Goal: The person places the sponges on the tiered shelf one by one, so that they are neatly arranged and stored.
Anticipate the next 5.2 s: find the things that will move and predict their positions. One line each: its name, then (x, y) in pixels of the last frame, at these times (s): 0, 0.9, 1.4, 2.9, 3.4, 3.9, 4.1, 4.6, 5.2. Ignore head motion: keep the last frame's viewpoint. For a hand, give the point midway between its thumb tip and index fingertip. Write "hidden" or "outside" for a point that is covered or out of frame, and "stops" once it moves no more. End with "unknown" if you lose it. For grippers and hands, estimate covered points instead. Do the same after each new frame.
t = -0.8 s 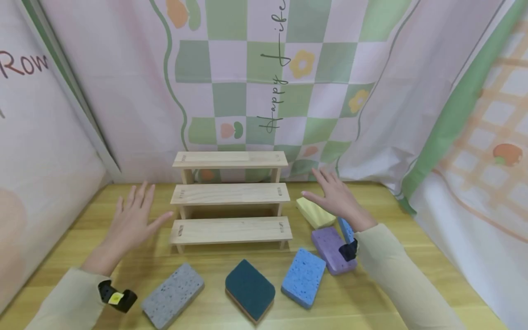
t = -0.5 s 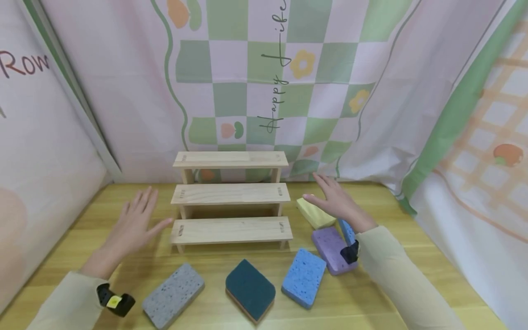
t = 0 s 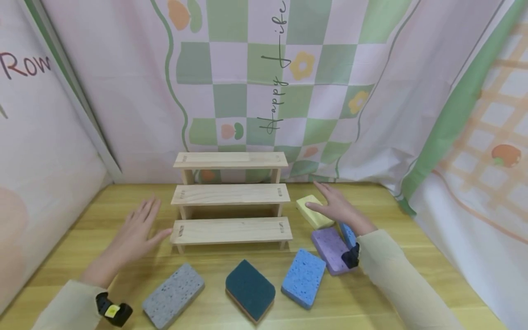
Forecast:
yellow sponge: (314, 212) (314, 212) (314, 212) (314, 212) (318, 204) (325, 186) (327, 178) (319, 159) (294, 153)
right hand: (322, 191) (325, 202) (328, 209) (329, 216) (334, 206) (343, 190) (346, 182) (339, 163) (315, 157)

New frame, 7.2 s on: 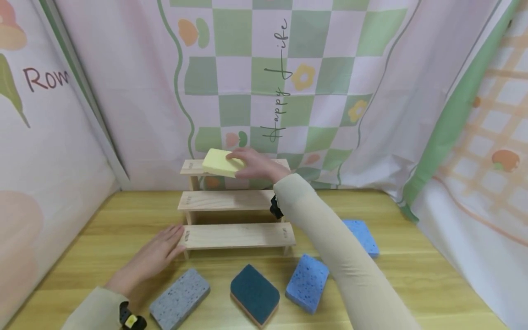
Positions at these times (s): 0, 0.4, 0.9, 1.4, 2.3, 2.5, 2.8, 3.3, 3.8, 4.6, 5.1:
right hand: (242, 167) (236, 167) (236, 167) (236, 165) (237, 165) (238, 163) (236, 160) (249, 160) (268, 169) (299, 185) (320, 196)

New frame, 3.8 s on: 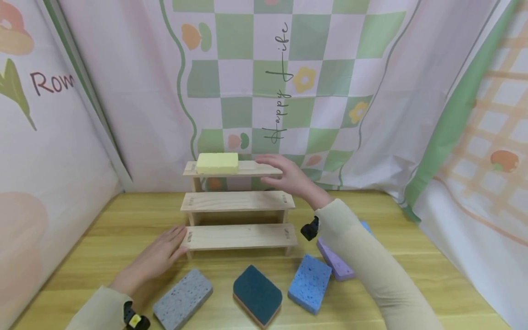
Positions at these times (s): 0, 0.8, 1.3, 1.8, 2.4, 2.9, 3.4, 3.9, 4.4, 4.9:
blue sponge: (366, 227) (366, 227) (366, 227) (366, 227) (366, 227) (358, 238) (357, 238) (358, 239) (358, 236) (353, 224)
right hand: (269, 170) (300, 186) (321, 197) (343, 206) (359, 224) (364, 237) (365, 241) (367, 242) (371, 238) (367, 227)

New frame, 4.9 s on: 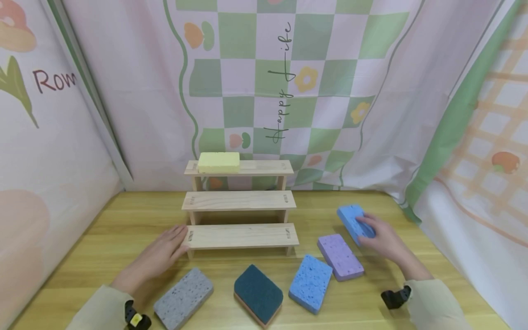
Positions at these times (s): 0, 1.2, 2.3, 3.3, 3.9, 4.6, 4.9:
blue sponge: (357, 225) (326, 191) (300, 174) (276, 171) (268, 172) (267, 166) (267, 164)
right hand: (368, 227) (340, 197) (316, 180) (292, 177) (283, 178) (285, 170) (286, 167)

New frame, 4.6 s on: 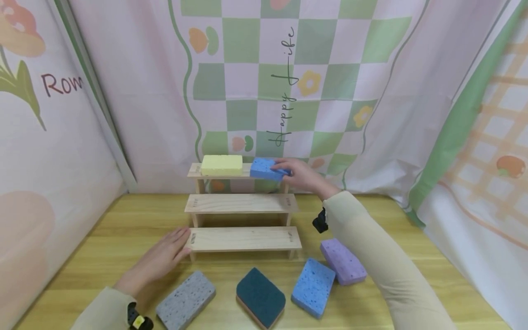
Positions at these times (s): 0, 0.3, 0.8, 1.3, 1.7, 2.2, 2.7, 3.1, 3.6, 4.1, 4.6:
right hand: (287, 173) (288, 170) (287, 169) (287, 168) (290, 168) (298, 173) (310, 184) (314, 197) (322, 209) (333, 220) (341, 236)

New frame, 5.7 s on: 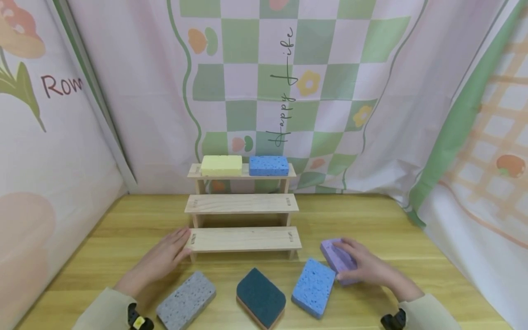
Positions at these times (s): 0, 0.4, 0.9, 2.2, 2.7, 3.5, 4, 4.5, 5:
purple sponge: (342, 261) (342, 260) (341, 258) (346, 232) (343, 220) (326, 210) (308, 209) (286, 212) (266, 215)
right hand: (346, 259) (347, 263) (349, 262) (360, 237) (356, 226) (341, 217) (323, 218) (302, 219) (282, 222)

